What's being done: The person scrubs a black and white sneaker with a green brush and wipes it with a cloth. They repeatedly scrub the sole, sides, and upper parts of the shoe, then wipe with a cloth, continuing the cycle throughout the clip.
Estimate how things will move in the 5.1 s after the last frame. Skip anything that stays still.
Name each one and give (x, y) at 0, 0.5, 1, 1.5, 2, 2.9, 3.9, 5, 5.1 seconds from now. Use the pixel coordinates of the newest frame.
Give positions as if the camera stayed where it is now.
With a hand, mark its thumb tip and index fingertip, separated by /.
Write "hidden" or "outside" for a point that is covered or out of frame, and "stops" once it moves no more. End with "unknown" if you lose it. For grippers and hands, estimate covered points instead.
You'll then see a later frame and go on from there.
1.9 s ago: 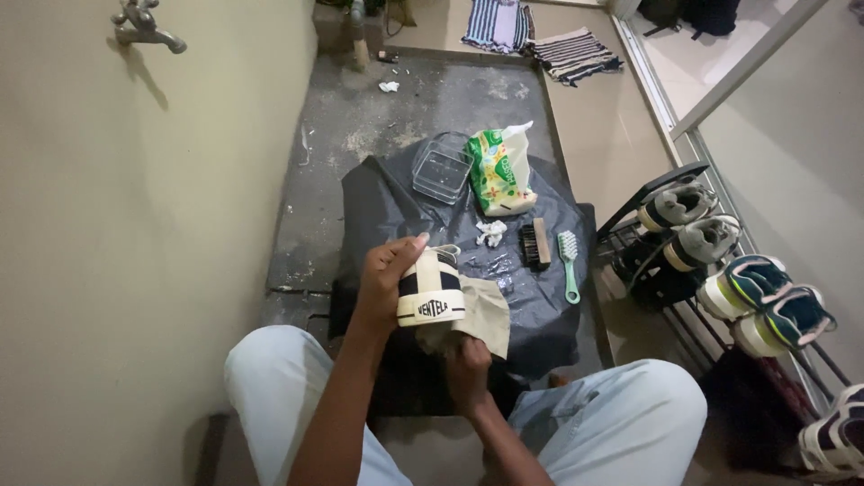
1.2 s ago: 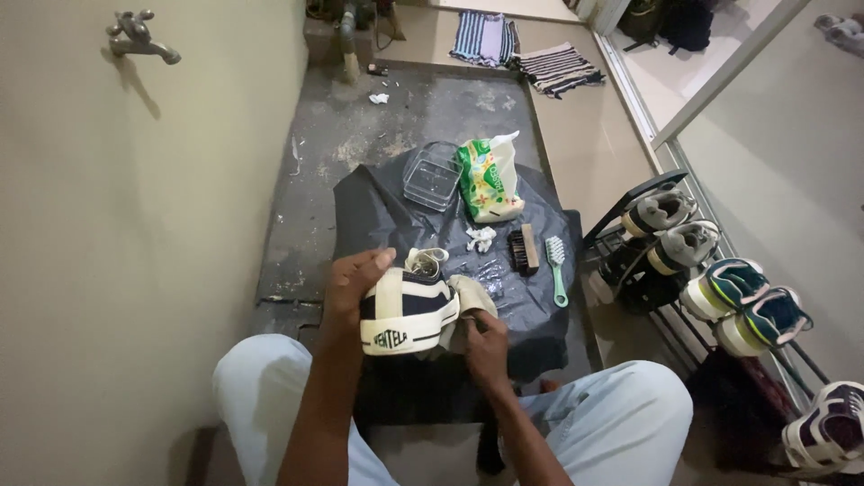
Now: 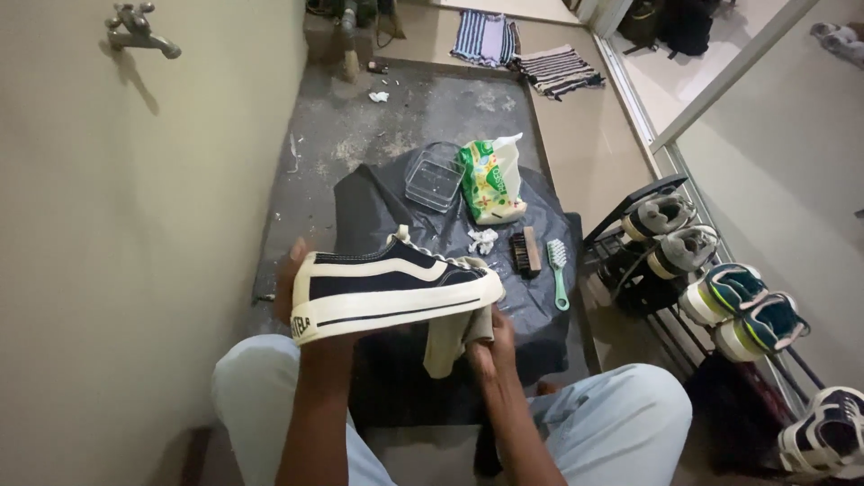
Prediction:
black and white sneaker: (394, 286) (415, 284) (456, 288) (471, 292) (482, 292) (438, 296) (421, 294) stops
beige cloth: (455, 337) (433, 353) (419, 367) (433, 383) (455, 384) (607, 350) (487, 299) (502, 318) (502, 318)
left hand: (327, 266)/(334, 253) (364, 272)/(331, 249) (416, 260)/(432, 267) (445, 264)/(442, 286) (462, 269)/(451, 287) (415, 256)/(422, 279) (409, 246)/(405, 282) (494, 331)/(474, 339) (493, 342)/(471, 346)
right hand: (483, 296)/(471, 282) (447, 323)/(436, 309) (446, 324)/(427, 306) (471, 340)/(453, 323) (467, 378)/(464, 355) (622, 362)/(599, 339) (481, 329)/(476, 316) (476, 304)/(473, 313) (475, 322)/(469, 323)

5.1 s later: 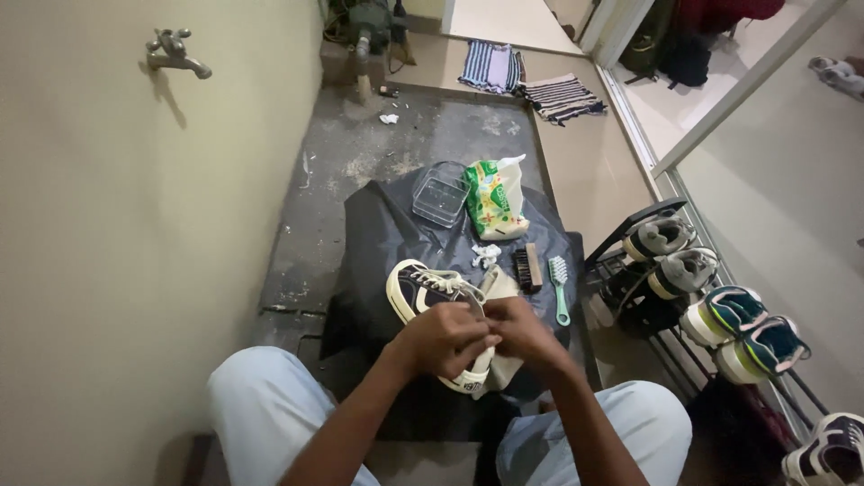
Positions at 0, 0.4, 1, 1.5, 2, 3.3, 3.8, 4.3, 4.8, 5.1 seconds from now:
green brush with white bristles: (559, 286) (559, 286) (559, 286) (559, 286) (568, 278) (573, 266) (521, 219) (453, 193) (444, 192) (444, 194)
left hand: (495, 341)/(474, 345) (463, 364)/(440, 369) (449, 332)/(446, 329) (443, 321)/(446, 311) (434, 320)/(433, 311) (447, 312)/(435, 298) (444, 323)/(436, 327) (439, 326)/(433, 313) stops
right hand: (478, 326)/(472, 328) (469, 327)/(468, 334) (456, 328)/(457, 326) (559, 301)/(570, 293) (561, 300)/(569, 294) (572, 292)/(574, 284) (522, 243)/(526, 228) (471, 209)/(461, 215) (461, 211)/(456, 217) (459, 210)/(456, 214)

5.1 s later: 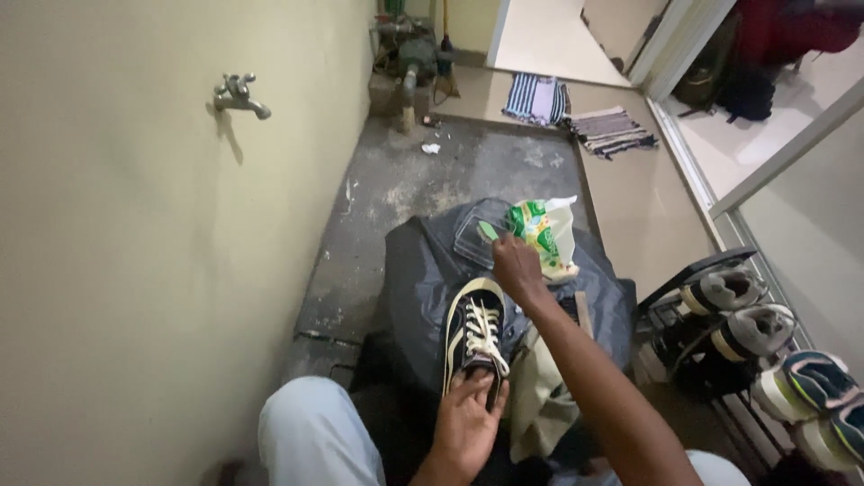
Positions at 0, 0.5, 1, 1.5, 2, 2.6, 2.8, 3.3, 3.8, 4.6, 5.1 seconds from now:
green brush with white bristles: (490, 234) (493, 237) (507, 228) (506, 232) (506, 234) (522, 244) (537, 271) (538, 339) (546, 340) (510, 235) (521, 255)
left hand: (485, 378)/(472, 359) (489, 381)/(469, 369) (499, 375)/(478, 358) (493, 381)/(488, 388) (513, 390)/(505, 362) (502, 403)/(474, 355) (485, 384)/(475, 365) (478, 363)/(443, 334) (459, 355)/(443, 343) (456, 354)/(452, 347) (453, 351)/(422, 343)
right hand: (505, 252)/(502, 255) (507, 257)/(502, 255) (525, 249)/(517, 216) (518, 254)/(513, 244) (520, 253)/(518, 246) (540, 262)/(533, 261) (551, 292)/(544, 281) (556, 366)/(551, 367) (563, 373)/(554, 362) (523, 262)/(531, 223) (528, 284)/(526, 263)

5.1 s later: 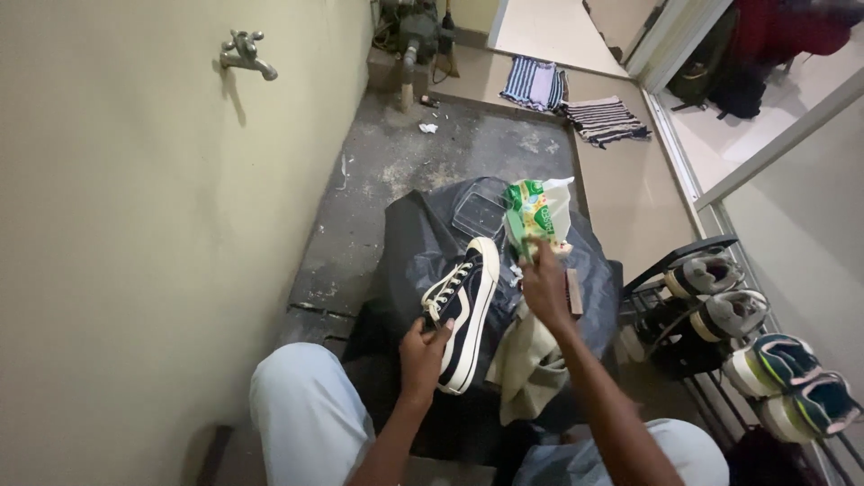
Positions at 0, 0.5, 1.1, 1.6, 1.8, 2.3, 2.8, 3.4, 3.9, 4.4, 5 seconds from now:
green brush with white bristles: (517, 232) (506, 265) (505, 263) (491, 313) (485, 353) (491, 289) (478, 375) (472, 396) (486, 317) (488, 269) (481, 378)
left hand: (450, 321)/(418, 314) (462, 320)/(440, 319) (463, 321)/(440, 320) (458, 322)/(436, 322) (453, 324)/(441, 327) (452, 325)/(442, 318) (450, 323)/(442, 329) (447, 323)/(442, 325) (450, 320)/(425, 320) (449, 320)/(430, 319) (452, 324)/(447, 327)
right hand: (523, 260)/(522, 240) (515, 305)/(512, 268) (523, 298)/(510, 265) (506, 351)/(495, 320) (507, 402)/(491, 365) (507, 332)/(500, 294) (505, 424)/(489, 388) (497, 436)/(480, 406) (501, 353)/(491, 323) (504, 305)/(491, 276) (503, 435)/(487, 395)

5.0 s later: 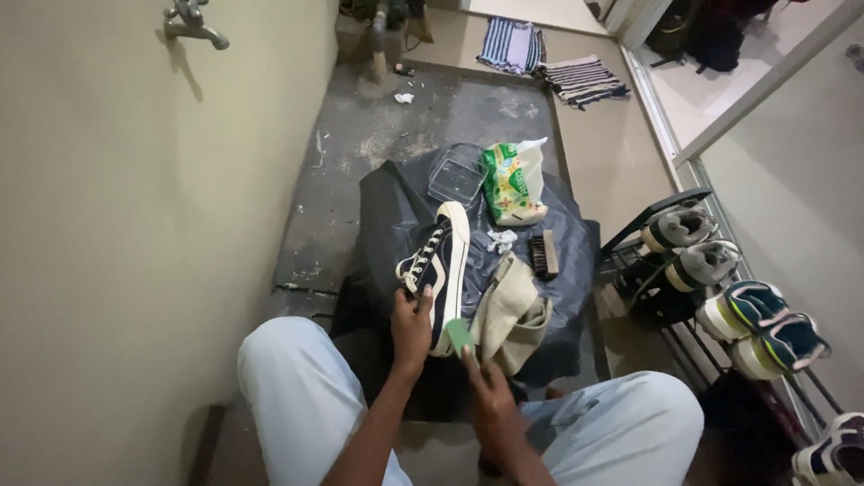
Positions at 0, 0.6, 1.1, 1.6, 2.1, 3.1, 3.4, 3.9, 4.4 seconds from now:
black and white sneaker: (439, 275) (444, 279) (511, 270) (505, 287) (506, 283) (507, 229) (531, 279) (527, 241) (503, 285)
green brush with white bristles: (460, 339) (470, 345) (553, 267) (539, 287) (539, 278) (537, 313) (600, 183) (534, 310) (601, 217)
left hand: (428, 289)/(424, 292) (451, 342)/(458, 326) (522, 286)/(510, 244) (514, 231)/(493, 209) (489, 209)/(494, 201) (484, 151)/(484, 130) (524, 186)/(518, 170) (509, 164)/(504, 150) (516, 221)/(509, 206)
right hand: (484, 391)/(465, 354) (480, 394)/(477, 357) (562, 323)/(562, 277) (537, 338)/(539, 305) (543, 331)/(547, 306) (554, 355)/(555, 335) (609, 247)/(610, 207) (554, 358)/(541, 328) (600, 243)/(599, 221)

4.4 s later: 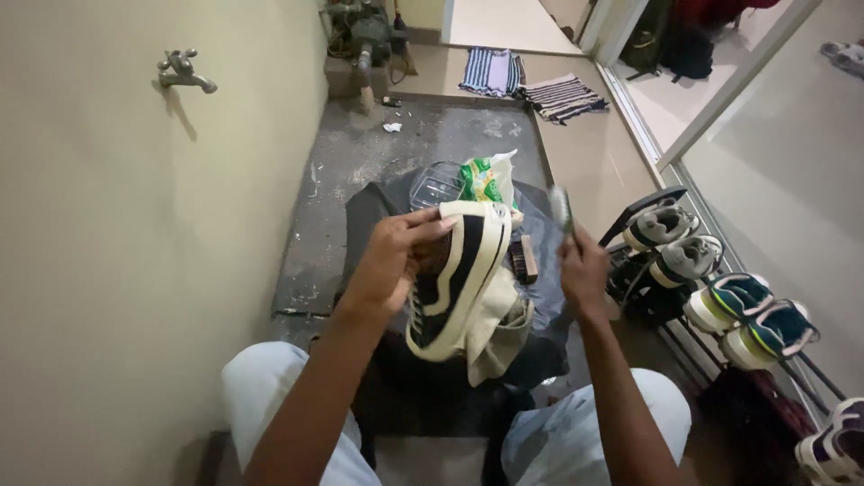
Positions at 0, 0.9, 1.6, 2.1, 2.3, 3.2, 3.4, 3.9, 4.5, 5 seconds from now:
black and white sneaker: (456, 278) (426, 279) (427, 272) (428, 273) (427, 283) (427, 277) (437, 293) (450, 297) (455, 273) (451, 260)
beige cloth: (497, 327) (497, 327) (487, 318) (492, 316) (491, 317) (483, 314) (495, 307) (504, 255) (480, 299) (471, 334)
green brush with white bristles: (563, 217) (552, 276) stops
left hand: (460, 219)/(458, 207) (414, 340)/(415, 337) (452, 319)/(428, 327) (460, 320)/(433, 314) (453, 298)/(447, 298) (451, 296)/(438, 304) (438, 292)/(434, 314) (453, 279)/(430, 308) (438, 275)/(448, 280) (429, 265)/(436, 264)
right hand: (564, 242)/(561, 221) (556, 286)/(568, 278) (496, 281)/(509, 286) (514, 272)/(515, 270) (504, 272)/(505, 273) (501, 274)/(497, 270) (521, 268)/(511, 262) (492, 268)/(491, 249) (468, 339)/(461, 314) (459, 378)/(454, 363)

